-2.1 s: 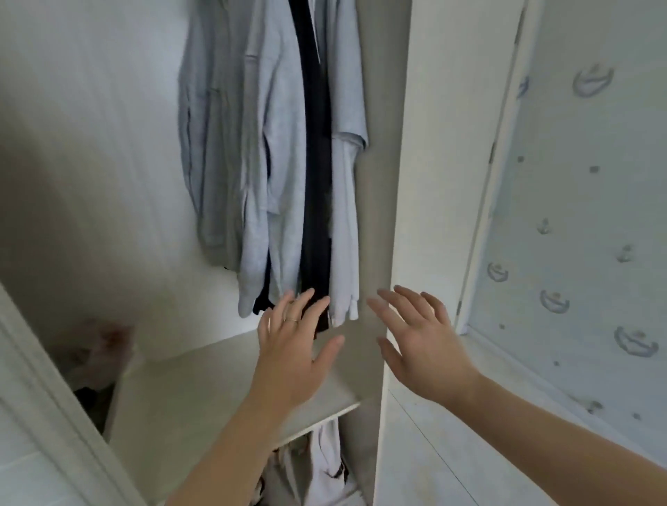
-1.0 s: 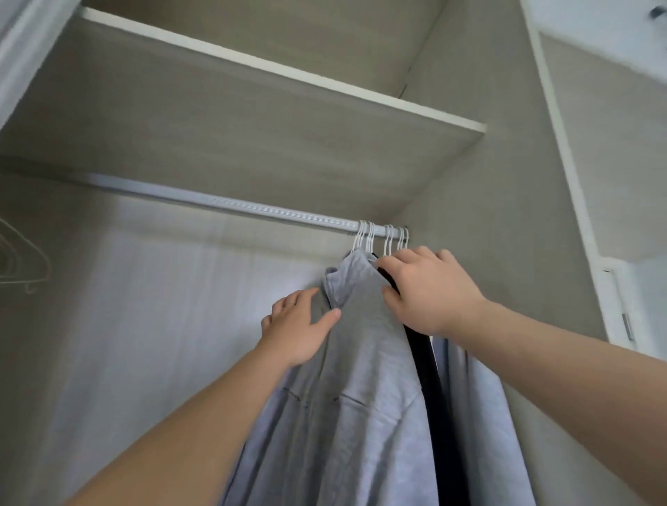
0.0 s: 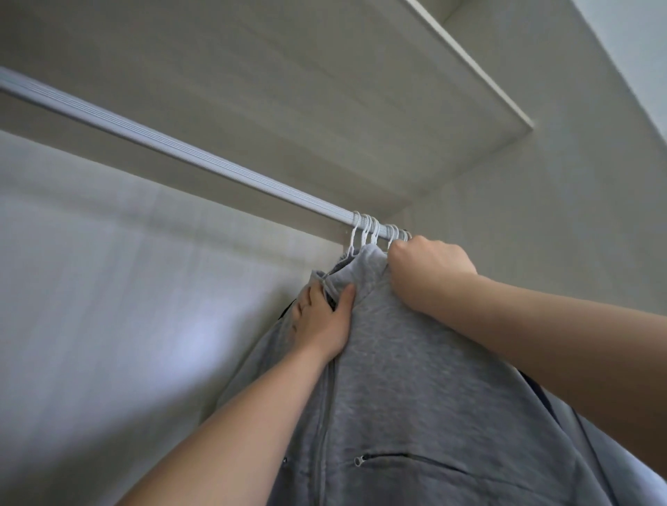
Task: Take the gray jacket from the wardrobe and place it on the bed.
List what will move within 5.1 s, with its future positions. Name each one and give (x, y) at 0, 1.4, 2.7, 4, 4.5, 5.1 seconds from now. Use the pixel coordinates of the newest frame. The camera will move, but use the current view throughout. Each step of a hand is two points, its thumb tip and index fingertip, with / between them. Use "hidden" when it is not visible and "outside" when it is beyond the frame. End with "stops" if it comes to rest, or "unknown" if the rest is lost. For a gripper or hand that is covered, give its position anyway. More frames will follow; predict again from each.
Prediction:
left hand: (350, 285)/(318, 275) outside unknown
right hand: (405, 263)/(400, 261) outside unknown

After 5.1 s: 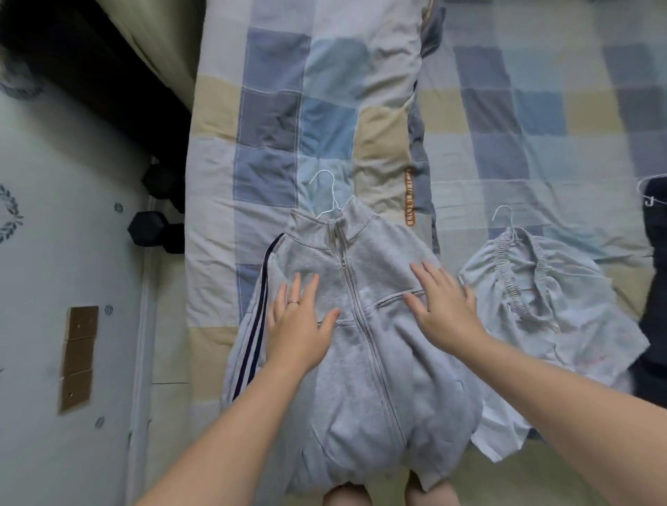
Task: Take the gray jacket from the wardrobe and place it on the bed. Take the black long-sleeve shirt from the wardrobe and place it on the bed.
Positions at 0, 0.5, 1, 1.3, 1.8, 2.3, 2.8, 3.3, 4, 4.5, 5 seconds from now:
left hand: (334, 306)/(313, 272) (436, 454)/(417, 373) outside outside unknown
right hand: (407, 290)/(413, 262) (516, 457)/(537, 391) outside outside unknown

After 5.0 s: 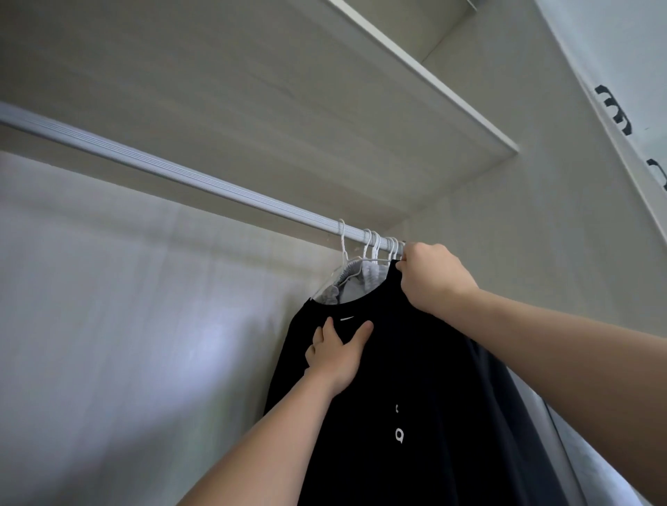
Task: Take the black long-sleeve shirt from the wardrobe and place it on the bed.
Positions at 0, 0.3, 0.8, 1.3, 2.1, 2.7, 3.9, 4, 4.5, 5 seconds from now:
black long-sleeve shirt on hanger: (391, 407) (380, 396) (571, 482) hidden hidden hidden hidden hidden hidden hidden
left hand: (367, 321)/(328, 315) (355, 303)/(316, 289) (409, 295)/(388, 275) outside unknown
right hand: (405, 262)/(411, 269) (406, 235)/(414, 244) (651, 250)/(646, 259) unknown

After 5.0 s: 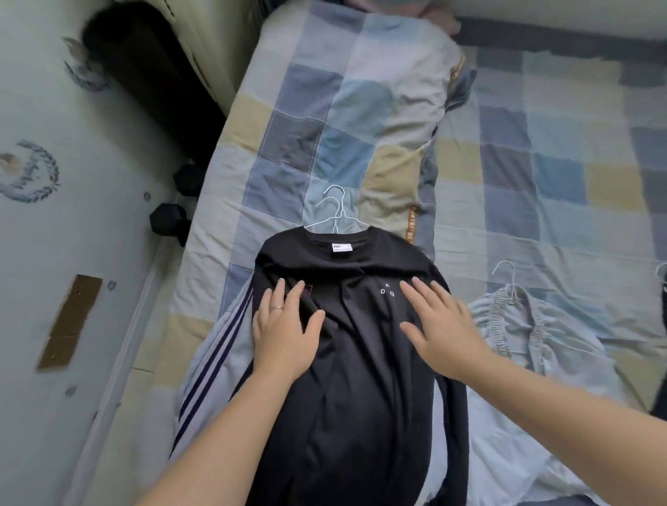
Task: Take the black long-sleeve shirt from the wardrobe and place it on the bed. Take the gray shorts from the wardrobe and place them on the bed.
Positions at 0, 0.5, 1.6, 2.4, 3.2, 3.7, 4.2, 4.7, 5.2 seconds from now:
left hand: (318, 308)/(300, 280) outside/(287, 491) unknown
right hand: (403, 321)/(404, 280) outside/(431, 450) unknown

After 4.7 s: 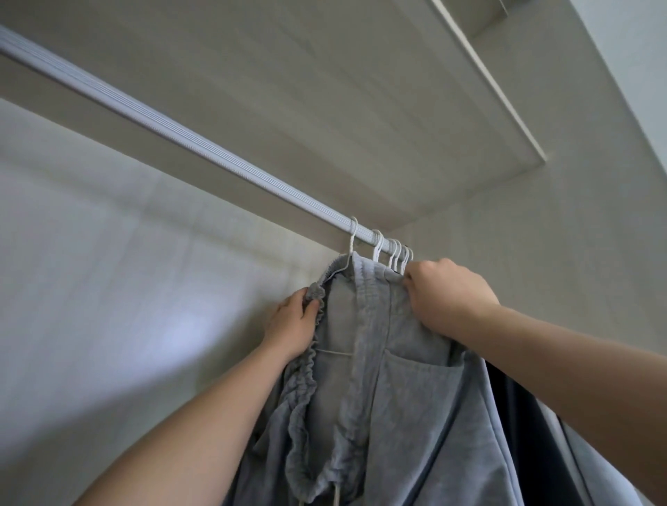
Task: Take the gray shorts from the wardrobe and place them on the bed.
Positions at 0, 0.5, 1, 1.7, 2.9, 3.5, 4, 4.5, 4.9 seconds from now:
gray drawstring shorts on hanger: (370, 402) (419, 391) outside hidden hidden hidden hidden hidden hidden
left hand: (314, 298)/(312, 290) (335, 277)/(333, 260) (615, 366)/(563, 338) unknown
right hand: (415, 278)/(416, 283) (467, 257)/(475, 272) outside unknown

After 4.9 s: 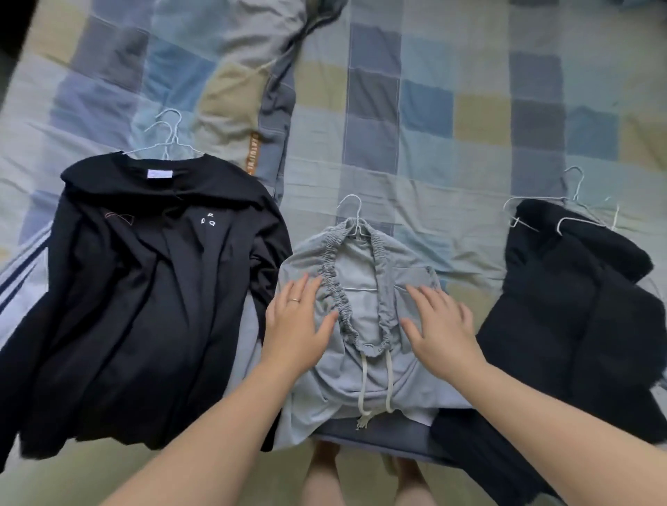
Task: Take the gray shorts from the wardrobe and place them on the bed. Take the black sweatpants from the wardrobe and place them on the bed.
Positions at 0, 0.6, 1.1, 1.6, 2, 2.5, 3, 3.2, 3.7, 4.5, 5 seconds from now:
left hand: (334, 307)/(318, 275) outside/(299, 498) outside unknown
right hand: (405, 314)/(411, 283) outside/(410, 425) outside unknown

